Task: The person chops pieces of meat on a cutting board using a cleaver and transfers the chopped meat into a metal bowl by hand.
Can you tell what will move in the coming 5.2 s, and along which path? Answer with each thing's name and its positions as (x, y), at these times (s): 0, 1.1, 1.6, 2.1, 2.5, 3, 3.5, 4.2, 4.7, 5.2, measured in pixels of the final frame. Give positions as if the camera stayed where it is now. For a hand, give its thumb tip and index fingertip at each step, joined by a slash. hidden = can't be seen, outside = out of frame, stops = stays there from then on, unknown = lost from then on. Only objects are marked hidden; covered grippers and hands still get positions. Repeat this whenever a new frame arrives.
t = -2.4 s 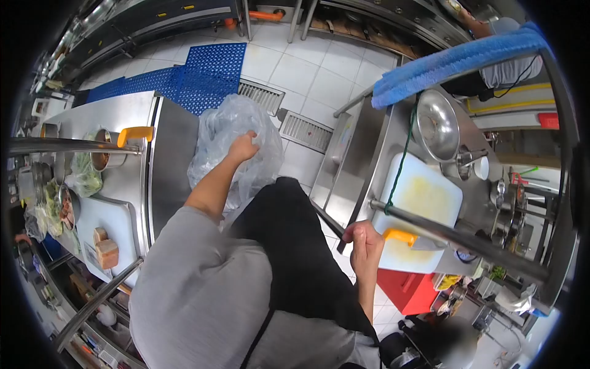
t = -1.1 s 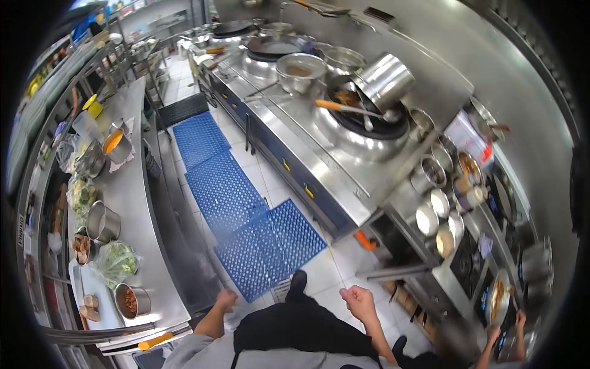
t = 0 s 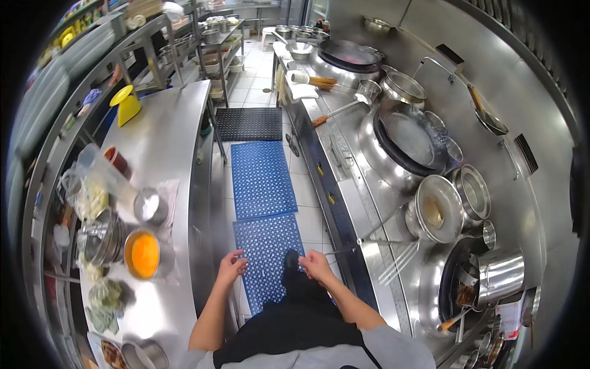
long metal ladle with wooden handle: (342, 109) (342, 109) (342, 109) (342, 108) (342, 108) (358, 110) (417, 73) hidden hidden hidden
left hand: (244, 260)/(242, 252) (208, 120)/(206, 125) (213, 120)/(210, 122) (210, 119)/(208, 123) (213, 127)/(213, 129) (233, 106)/(234, 106) (229, 107)/(227, 106) (191, 195)/(190, 194) (193, 270)/(194, 268) outside
right hand: (298, 257)/(306, 264) (276, 103)/(281, 101) (288, 114)/(294, 106) (255, 108)/(259, 107) (298, 105)/(303, 102) (342, 95)/(343, 94) (396, 60)/(395, 61) (279, 97)/(279, 99) (156, 86)/(152, 88) outside

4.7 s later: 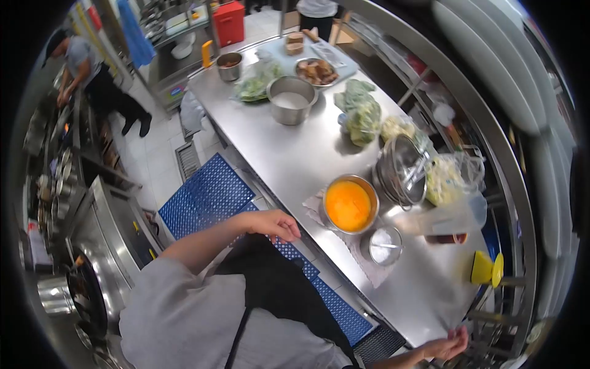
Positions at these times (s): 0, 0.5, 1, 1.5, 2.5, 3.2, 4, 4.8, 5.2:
cleaver with wooden handle: (324, 50) (324, 50) (324, 50) (324, 50) (324, 50) (324, 50) (326, 50) (298, 38) (279, 21)
left hand: (292, 239)/(297, 237) (167, 174)/(174, 172) (132, 121)/(138, 120) (121, 106)/(123, 109) (200, 1)/(206, 6) outside outside/(334, 3) (321, 32)/(320, 36) (295, 34)/(293, 38)
right hand: (462, 337)/(465, 332) (204, 166)/(210, 156) (175, 108)/(180, 105) (155, 70)/(159, 69) (229, 32)/(232, 35) (275, 8)/(278, 12) (317, 23)/(317, 25) (310, 18)/(304, 20) (302, 15)/(295, 16)

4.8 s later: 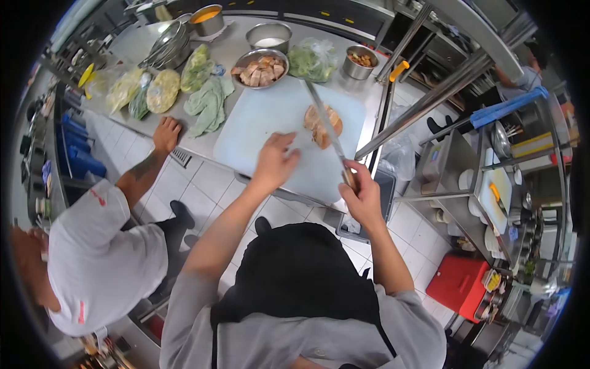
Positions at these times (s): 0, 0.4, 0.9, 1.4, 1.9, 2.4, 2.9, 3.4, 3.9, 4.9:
cleaver with wooden handle: (328, 127) (383, 142) (369, 150) (368, 148) (330, 140) (292, 138) (278, 147) (276, 143) (272, 139) (284, 150)
large square block of pork belly: (328, 129) (342, 128) (318, 86) stops
smaller piece of pork belly: (314, 117) (314, 117) (314, 117) (317, 108) (275, 152) (273, 149) (273, 155) (274, 155) (275, 154) (245, 144)
left hand: (298, 150)/(294, 136) (341, 141)/(335, 123) (315, 80)/(306, 81) (321, 115)/(306, 97) (271, 153)/(274, 142) (266, 147)/(259, 141) (265, 146)/(262, 142) (264, 145)/(261, 141) (264, 146)/(260, 140) (304, 117)/(313, 98)
right hand: (343, 185)/(348, 163) (367, 190)/(375, 177) (360, 192)/(364, 189) (361, 191)/(364, 190) (333, 174)/(336, 171) (311, 170)/(315, 163) (300, 178)/(303, 171) (301, 174)/(303, 167) (290, 164)/(298, 161) (289, 166)/(296, 163)

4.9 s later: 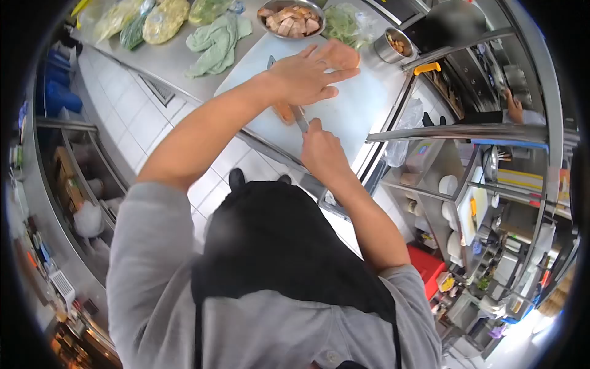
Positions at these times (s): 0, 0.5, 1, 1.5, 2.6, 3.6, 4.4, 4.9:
cleaver with wooden handle: (299, 114) (306, 119) (307, 97) (387, 58) (324, 90) (316, 103) (299, 80) (298, 94)
smaller piece of pork belly: (284, 113) (284, 113) (284, 113) (345, 46) (314, 96) (303, 122) (297, 118) (296, 117)
left hand: (337, 88)/(353, 72) (349, 91)/(371, 73) (252, 90)/(233, 63) (260, 91)/(242, 69) (309, 106)/(314, 76) (295, 132)/(297, 109) (294, 125)/(296, 109) (291, 126)/(292, 107)
right hand: (306, 135)/(313, 134) (311, 137)/(320, 135) (321, 138)/(329, 140) (345, 112)/(352, 115) (333, 121)/(335, 122) (328, 149)/(334, 144) (308, 115)/(314, 109) (312, 132)/(319, 125)

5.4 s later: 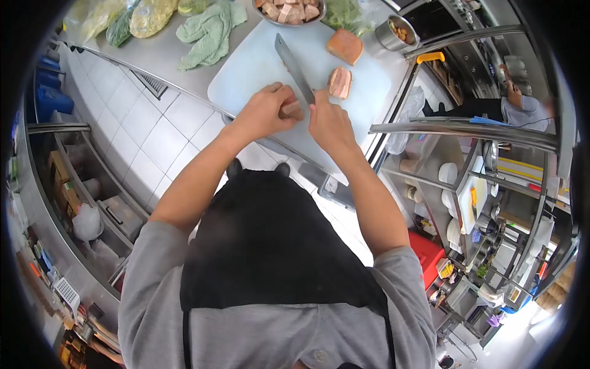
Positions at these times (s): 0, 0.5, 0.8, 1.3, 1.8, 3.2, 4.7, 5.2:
cleaver with wooden handle: (296, 72) (292, 86) (285, 73) (284, 86) (295, 75) (306, 86) (282, 79) (288, 68)
smaller piece of pork belly: (292, 111) (291, 112) (288, 111) (286, 111) (324, 93) stops
striped strip of pork belly: (340, 82) (340, 82) (340, 82) (340, 82) (340, 82) (286, 101) (283, 107) (282, 101)
left hand: (291, 117)/(289, 101) (288, 118)/(285, 103) (288, 119)/(287, 104) (283, 118)/(283, 106) (316, 78)/(318, 72) (286, 112)/(286, 78) (275, 116)/(277, 95) (277, 115)/(277, 95)
right hand: (314, 108)/(319, 99) (313, 129)/(319, 119) (301, 110)/(308, 101) (303, 128)/(310, 118) (313, 109)/(315, 96) (320, 121)/(326, 115) (304, 125)/(309, 114) (304, 109)/(312, 99)

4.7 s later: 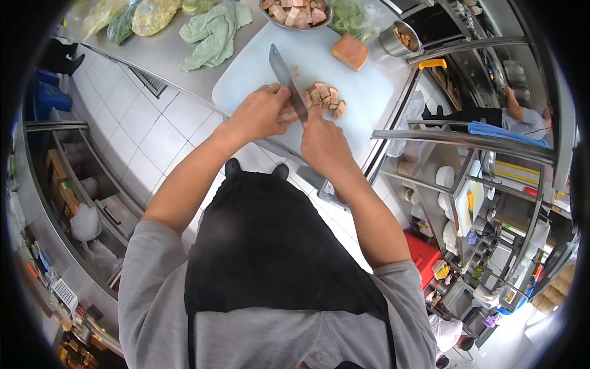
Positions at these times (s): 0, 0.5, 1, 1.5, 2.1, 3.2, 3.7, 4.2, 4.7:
cleaver with wooden handle: (289, 85) (295, 73) (283, 80) (284, 86) (275, 80) (347, 138) (345, 93) (335, 57) (338, 116)
smaller piece of pork belly: (324, 98) (324, 98) (324, 98) (324, 98) (324, 98) (347, 95) (333, 35) (304, 4) hidden
left hand: (280, 121)/(283, 100) (283, 121)/(283, 100) (281, 120)/(280, 104) (279, 122)/(279, 107) (330, 82)/(351, 70) (356, 110)/(350, 78) (347, 56)/(333, 24) (307, 3)/outside outside
right hand: (310, 131)/(315, 120) (310, 116)/(318, 106) (297, 119)/(306, 113) (304, 130)/(312, 119) (297, 133)/(306, 126) (344, 152)/(344, 152) (342, 110)/(341, 111) (342, 85)/(340, 86) (344, 149)/(339, 145)

